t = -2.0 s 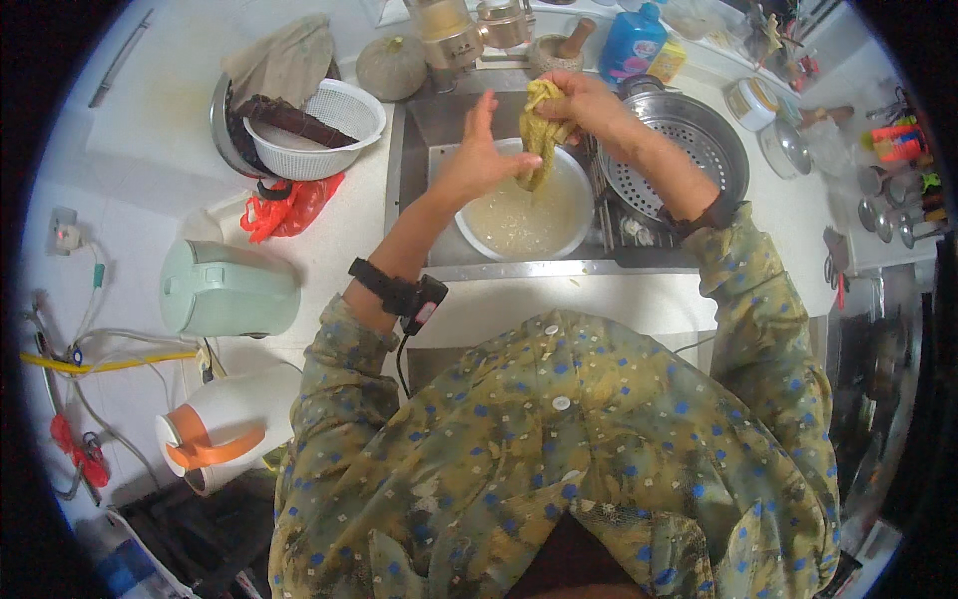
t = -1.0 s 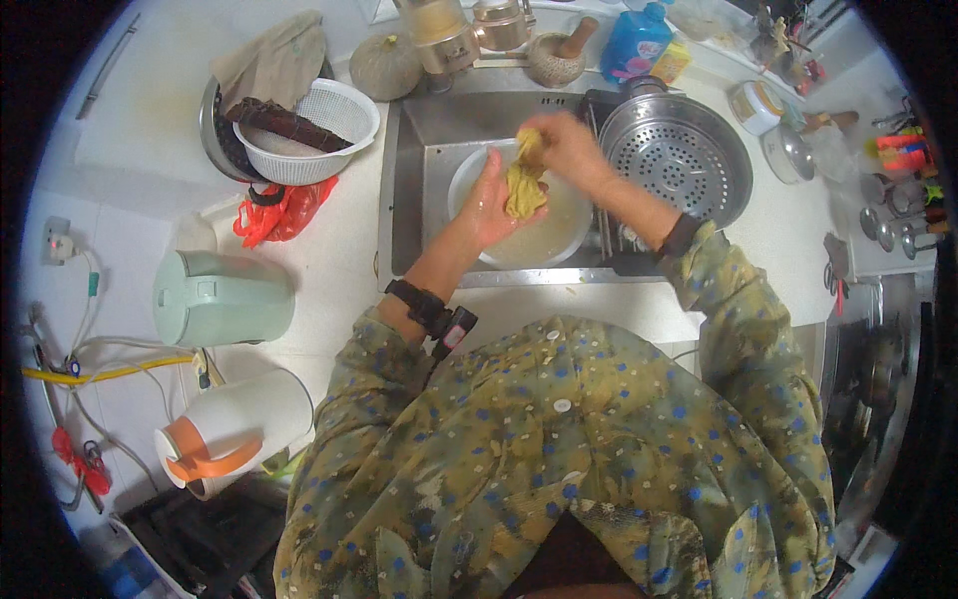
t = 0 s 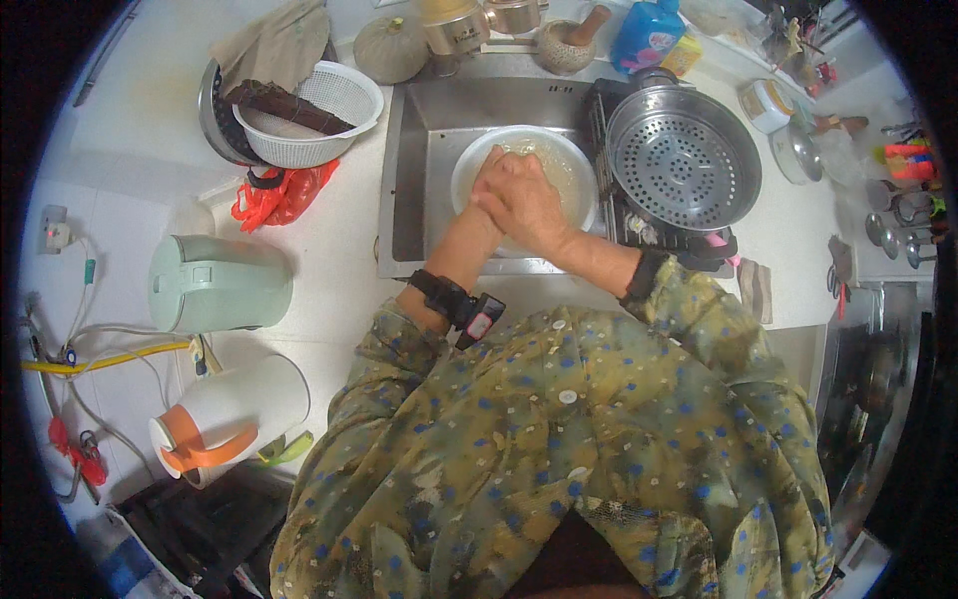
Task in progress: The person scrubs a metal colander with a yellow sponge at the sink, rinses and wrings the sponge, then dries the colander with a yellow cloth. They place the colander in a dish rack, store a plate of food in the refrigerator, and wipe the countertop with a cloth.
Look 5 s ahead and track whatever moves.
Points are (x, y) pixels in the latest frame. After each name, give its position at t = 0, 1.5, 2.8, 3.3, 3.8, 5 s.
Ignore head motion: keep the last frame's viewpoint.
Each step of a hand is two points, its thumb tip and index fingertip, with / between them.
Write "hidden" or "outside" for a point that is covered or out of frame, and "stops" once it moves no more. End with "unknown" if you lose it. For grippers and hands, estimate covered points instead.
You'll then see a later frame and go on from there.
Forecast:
yellow cloth: hidden hidden (536, 197) (538, 160) (523, 133) (517, 141)
left hand: (502, 142)/(518, 140) (513, 143)/(528, 140) (528, 164)/(539, 167) (501, 147)/(516, 154) (522, 149)/(515, 141) (535, 165)/(526, 126)
right hand: (496, 178)/(498, 177) (496, 155)/(497, 148) (505, 138)/(520, 149) (548, 107)/(531, 129) (536, 125)/(532, 102) (533, 135)/(515, 107)

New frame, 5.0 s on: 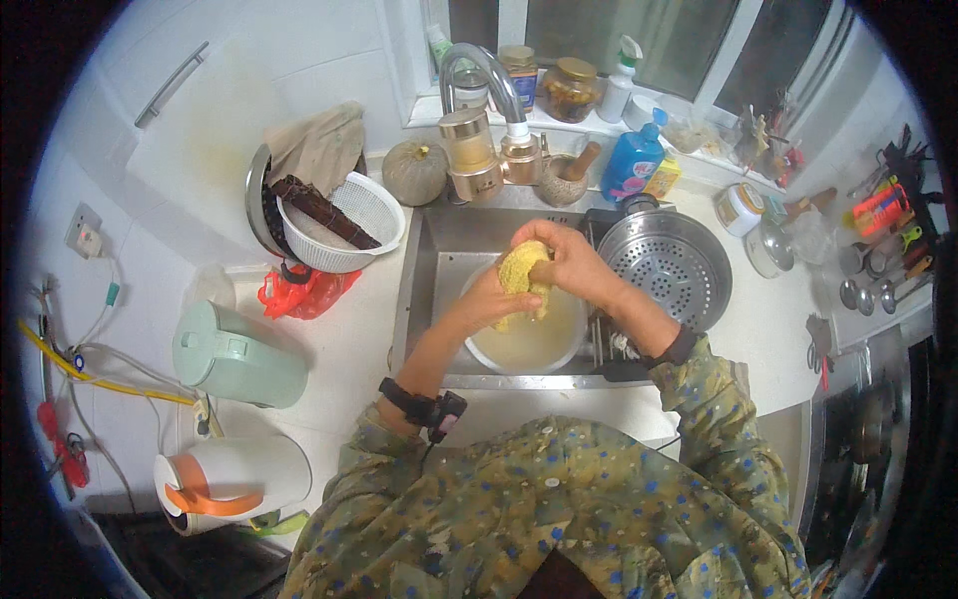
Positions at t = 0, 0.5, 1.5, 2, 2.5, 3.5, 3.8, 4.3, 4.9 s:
yellow cloth: (521, 276) (544, 266) (518, 294) (519, 303) (518, 298) (510, 303) (515, 303) (565, 267) (726, 310)
left hand: (534, 296)/(528, 260) (535, 305)/(530, 247) (523, 320)/(526, 301) (508, 302)/(509, 291) (508, 292)/(507, 286) (503, 292)/(510, 283) (492, 306)/(508, 285) (525, 297)/(531, 302) (707, 314)/(703, 294)
right hand: (534, 271)/(521, 247) (549, 248)/(549, 232) (541, 288)/(532, 272) (527, 323)/(529, 309) (521, 327)/(524, 323) (506, 328)/(512, 332) (505, 311)/(509, 321) (622, 256)/(607, 251) (743, 315)/(744, 293)

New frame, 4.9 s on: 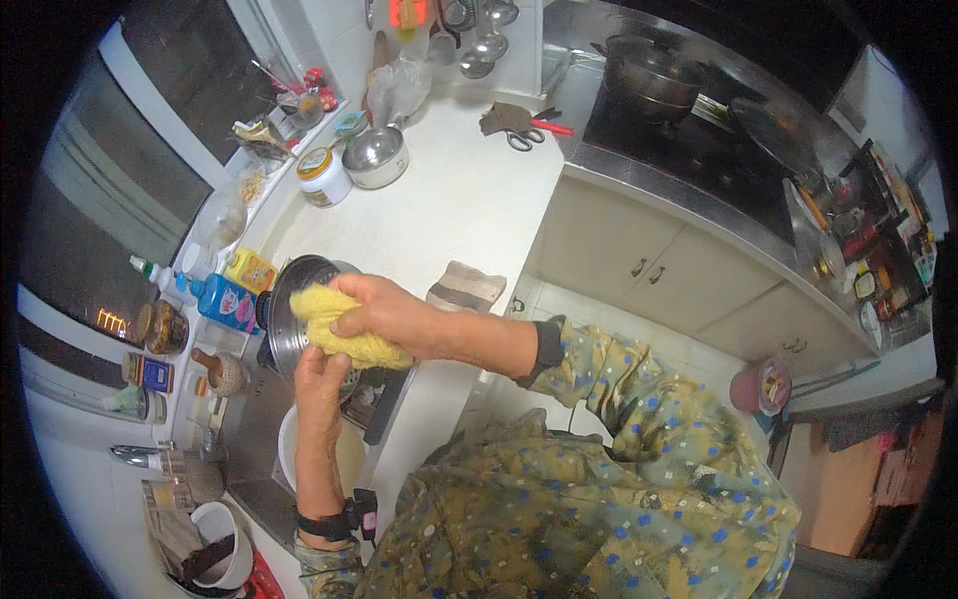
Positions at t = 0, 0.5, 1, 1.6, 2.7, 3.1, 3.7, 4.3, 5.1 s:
yellow cloth: (341, 326) (319, 369) (286, 451) (275, 468) (503, 318) (473, 313) (278, 394) (320, 325) (364, 394)
metal steamer colander with black handles: (311, 317) (311, 317) (311, 317) (311, 317) (320, 335) (323, 332) (265, 321) (290, 453) (280, 412)
left hand: (338, 354)/(333, 330) (245, 394)/(244, 380) (218, 476)/(225, 465) (223, 495)/(226, 490) (395, 334)/(366, 330) (371, 315)/(364, 314) (304, 427)/(298, 410) (238, 508)/(230, 482) (216, 453)/(216, 424)
right hand: (334, 327)/(318, 305) (345, 323)/(337, 319) (293, 385)/(288, 344) (315, 391)/(310, 377) (499, 303)/(484, 284) (474, 307)/(462, 293) (302, 440)/(270, 415) (291, 320)/(292, 336) (340, 405)/(338, 380)

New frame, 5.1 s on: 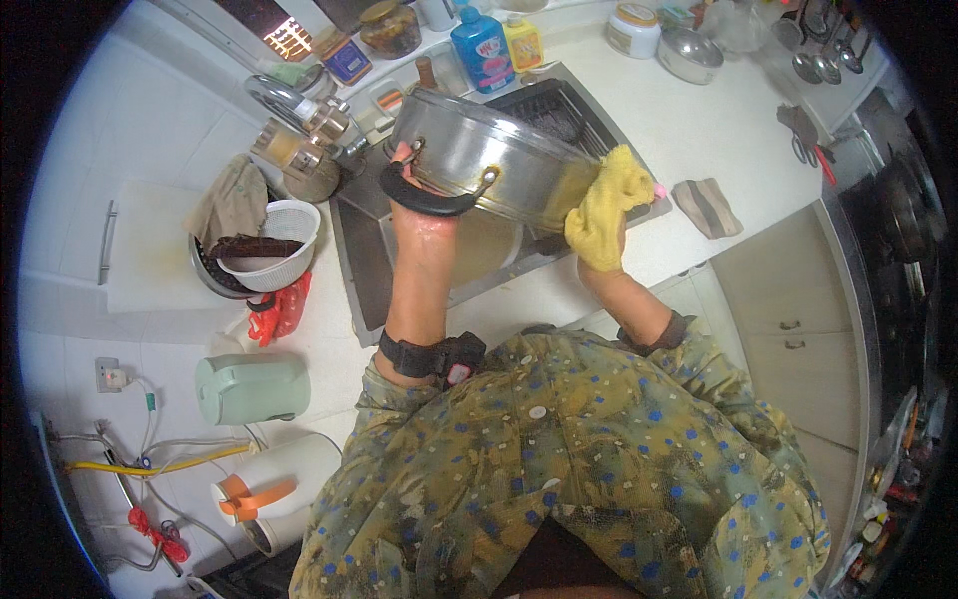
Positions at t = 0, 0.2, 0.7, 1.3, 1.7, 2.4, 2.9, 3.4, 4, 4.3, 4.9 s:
yellow cloth: (608, 204) (596, 167) (474, 138) (544, 187) (501, 198) (619, 120) (508, 95) (542, 50) (489, 102) (425, 216) (497, 143)
metal steamer colander with black handles: (494, 157) (478, 143) (478, 173) (431, 176) (428, 167) (503, 152) (386, 194) (416, 197) (450, 173) (443, 165) (427, 185)
left hand: (403, 138)/(425, 115) (403, 139)/(425, 124) (395, 161)/(455, 145) (375, 153)/(411, 140) (410, 144)/(445, 133) (460, 160)/(475, 152) (360, 233)/(329, 201) (342, 221)/(326, 197) (382, 192)/(366, 158) (369, 192)/(353, 157) (349, 216)/(342, 166)
right hand: (578, 194)/(593, 174) (564, 183)/(566, 163) (464, 106)/(461, 95) (539, 203)/(539, 197) (510, 242)/(507, 179) (601, 120)/(608, 75) (496, 101)/(478, 68) (604, 11)/(571, 15) (458, 100)/(450, 104) (421, 236)/(422, 239) (514, 158)/(516, 151)

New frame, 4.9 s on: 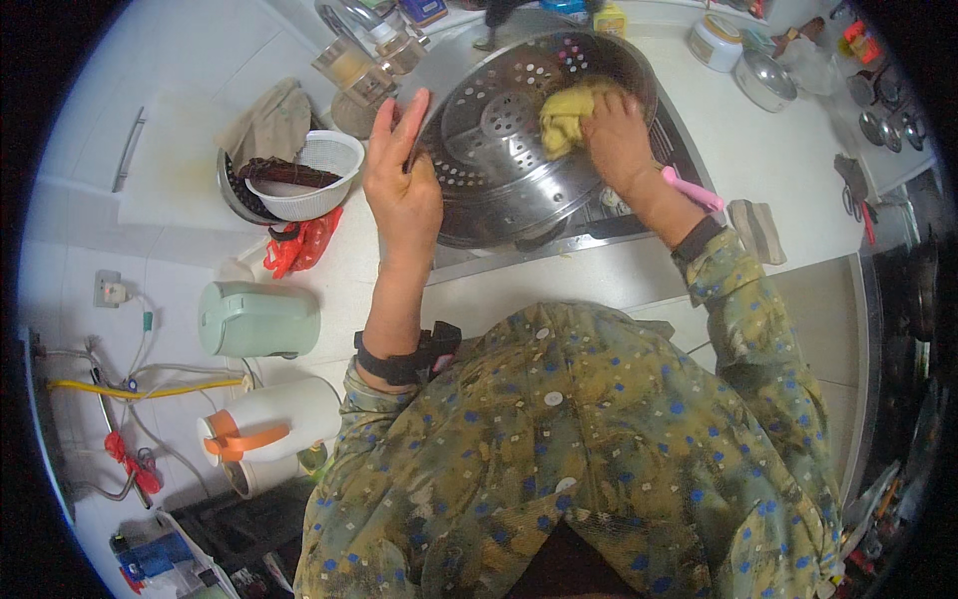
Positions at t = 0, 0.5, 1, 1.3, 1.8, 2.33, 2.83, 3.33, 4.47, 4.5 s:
yellow cloth: (573, 114) (437, 186) (486, 175) (515, 192) (542, 198) (559, 189) (567, 188) (577, 189) (563, 191) (564, 191)
metal steamer colander with black handles: (527, 135) (508, 124) (385, 191) (275, 253) (218, 139) (260, 124) (281, 102) (270, 127) (280, 118) (280, 119)
left hand: (414, 151)/(420, 95) (400, 176)/(399, 125) (308, 269)/(281, 234) (221, 337)/(196, 320) (189, 170)/(169, 154) (239, 141)/(225, 124) (293, 100)/(270, 89) (235, 121)/(221, 119) (281, 104)/(250, 96) (281, 105)/(250, 97)
right hand: (588, 133)/(590, 126) (447, 212)/(427, 204) (506, 132)/(480, 131) (531, 152)/(503, 153) (563, 161)/(537, 157) (587, 156)/(561, 151) (591, 157)/(567, 154) (602, 160)/(577, 153) (587, 162)/(562, 156) (587, 162)/(562, 156)

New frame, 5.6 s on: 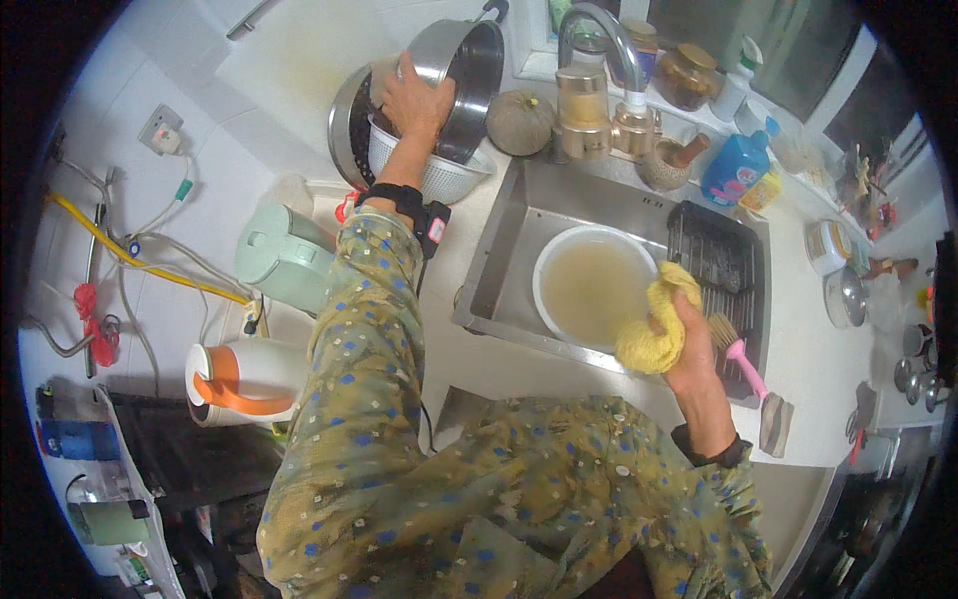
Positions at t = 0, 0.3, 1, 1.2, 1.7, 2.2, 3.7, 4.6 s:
yellow cloth: (657, 323) (526, 279) (484, 230) (496, 258) (553, 176) (522, 241) (588, 334) (759, 431)
metal steamer colander with black handles: (449, 87) (418, 76) (395, 85) (395, 101) (392, 101) (407, 115) (429, 120) (429, 120)
white plastic basket holding cured meat: (434, 162) (434, 162) (451, 177) (458, 175) (466, 145) (476, 169) (494, 186) (494, 186)
left hand: (447, 80)/(401, 53) (387, 71)/(336, 65) (347, 89)/(298, 98) (352, 105)/(299, 115) (357, 134)/(318, 140) (384, 157)/(340, 155) (588, 329)/(606, 327) (481, 285)/(490, 284)
right hand: (673, 293)/(655, 281) (503, 246)/(521, 199) (484, 211)/(488, 198) (487, 215)/(492, 203) (504, 177)/(502, 163) (515, 205)/(500, 156) (574, 350)/(589, 306) (776, 421)/(778, 415)

